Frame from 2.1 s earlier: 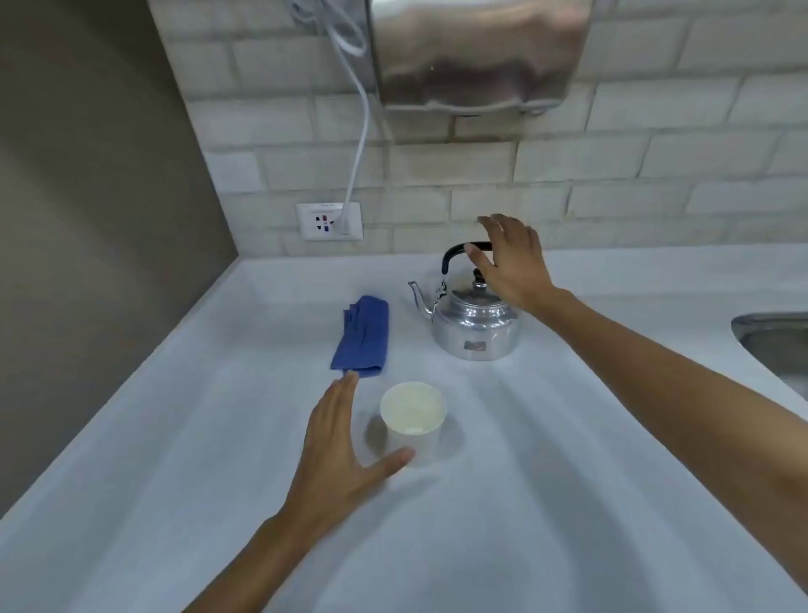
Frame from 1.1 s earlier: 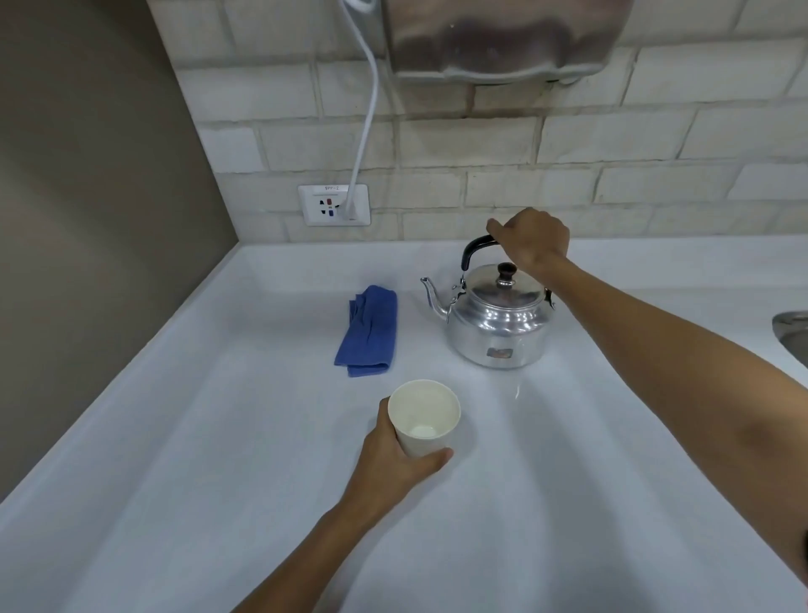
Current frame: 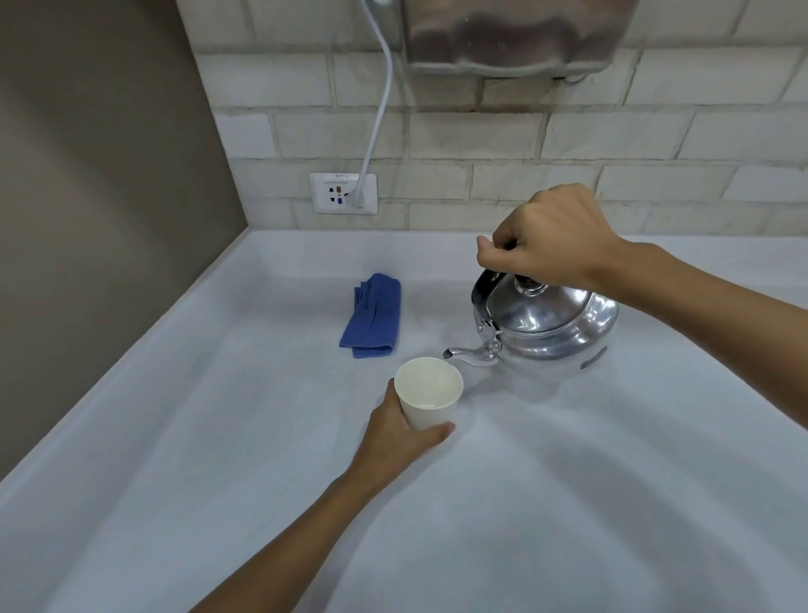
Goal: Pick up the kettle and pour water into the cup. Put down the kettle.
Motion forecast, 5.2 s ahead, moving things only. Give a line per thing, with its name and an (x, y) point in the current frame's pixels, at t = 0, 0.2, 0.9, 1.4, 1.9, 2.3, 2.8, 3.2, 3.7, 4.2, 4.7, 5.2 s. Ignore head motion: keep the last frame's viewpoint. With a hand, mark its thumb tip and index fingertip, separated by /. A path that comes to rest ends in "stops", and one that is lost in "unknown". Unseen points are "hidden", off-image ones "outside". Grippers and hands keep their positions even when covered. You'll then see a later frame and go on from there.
silver metal kettle with black handle: (548, 327) (545, 326) (553, 316) (559, 311) (562, 309) (561, 308) (566, 305) (567, 302) (556, 318) (535, 318) (499, 300) (499, 302)
right hand: (488, 238)/(539, 251) (479, 240)/(528, 251) (477, 228)/(530, 240) (481, 223)/(536, 239) (484, 219)/(538, 237) (484, 218)/(537, 235) (486, 213)/(541, 233) (487, 210)/(543, 226) (496, 221)/(549, 238) (522, 210)/(553, 232) (503, 210)/(518, 230) (504, 209)/(515, 235)

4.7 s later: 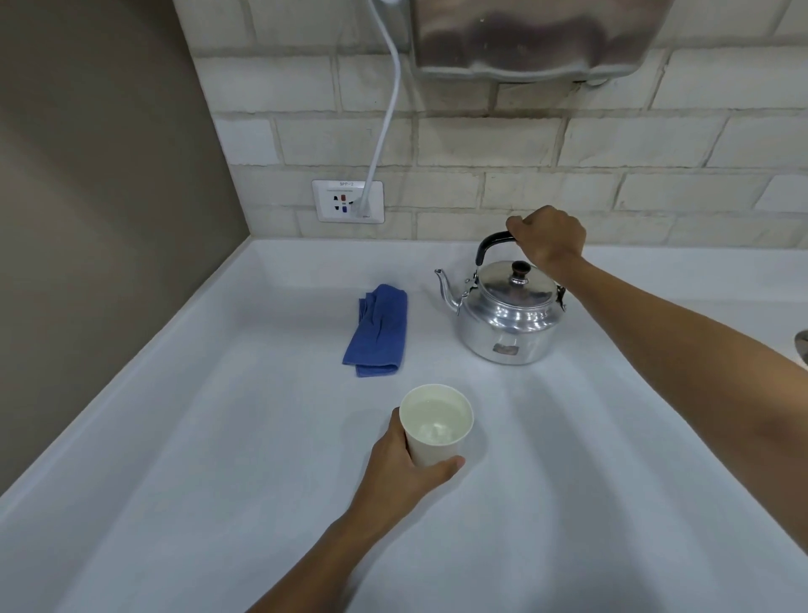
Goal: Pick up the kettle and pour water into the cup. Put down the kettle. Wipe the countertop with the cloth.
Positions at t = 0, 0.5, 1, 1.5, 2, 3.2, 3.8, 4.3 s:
folded blue cloth: (379, 331) (379, 331) (379, 331) (385, 331) (419, 367) (359, 473) (375, 588) (425, 608)
left hand: (464, 463)/(431, 411) (465, 461)/(432, 410) (376, 452)/(359, 385) (394, 316)/(387, 293) (430, 361)/(437, 339) (374, 458)/(364, 417) (398, 577)/(388, 511) outside/(444, 576)
right hand: (518, 222)/(534, 245) (519, 220)/(531, 249) (515, 406)/(528, 372) (509, 439)/(533, 393) (512, 439)/(527, 395) stops

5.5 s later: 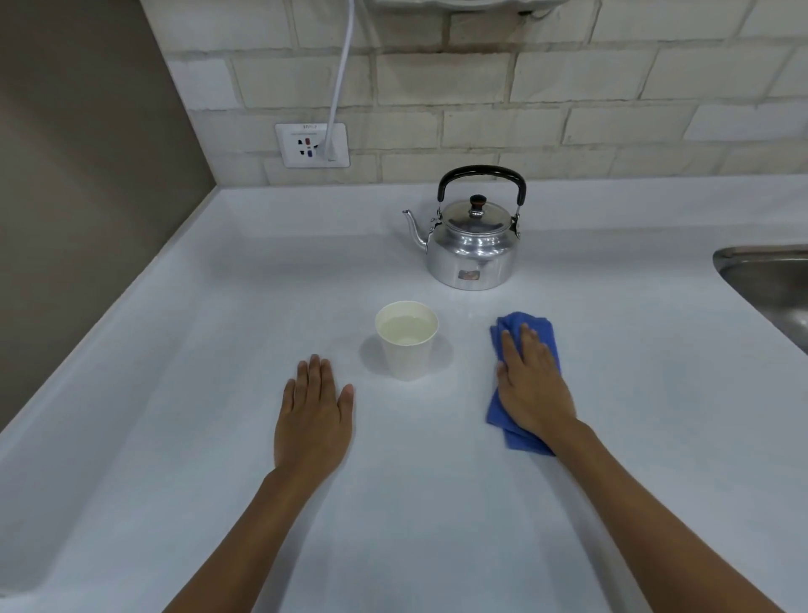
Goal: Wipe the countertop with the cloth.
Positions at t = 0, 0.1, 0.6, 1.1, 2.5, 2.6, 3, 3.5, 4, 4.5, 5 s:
folded blue cloth: (525, 382) (498, 386) (509, 353) (453, 340) (470, 455) (471, 457) (475, 456) (459, 466) (340, 437) (305, 419) (337, 387)
left hand: (344, 386)/(318, 355) (343, 388)/(318, 355) (342, 386)/(317, 353) (344, 389)/(319, 353) (343, 387)/(317, 354) (344, 388)/(321, 356) (490, 423)/(484, 385) (477, 443)/(464, 394) (353, 397)/(336, 358) (314, 384)/(307, 348) (351, 366)/(354, 332)
right hand: (505, 360)/(511, 325) (474, 369)/(478, 329) (492, 337)/(489, 304) (429, 330)/(415, 305) (444, 430)/(449, 382) (462, 408)/(469, 366) (517, 346)/(521, 320) (509, 358)/(517, 330) (508, 360)/(516, 329) (510, 360)/(518, 329) (495, 349)/(500, 320)

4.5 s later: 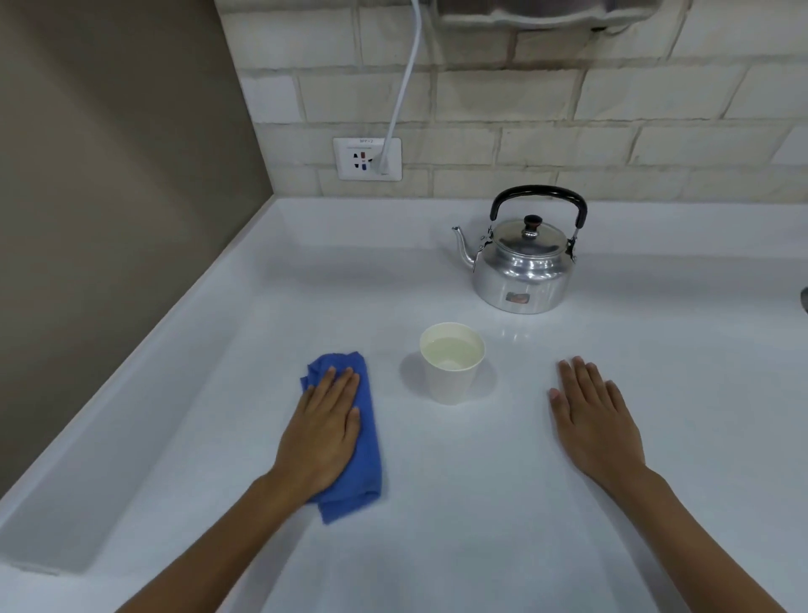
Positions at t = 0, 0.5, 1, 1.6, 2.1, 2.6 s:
folded blue cloth: (342, 434) (375, 404) (388, 328) (401, 302) (402, 296) (394, 287)
left hand: (354, 400)/(349, 362) (391, 384)/(396, 349) (401, 307)/(394, 284) (415, 286)/(413, 268) (420, 287)/(426, 265) (412, 278)/(415, 256)
right hand: (559, 393)/(569, 360) (543, 380)/(550, 348) stops

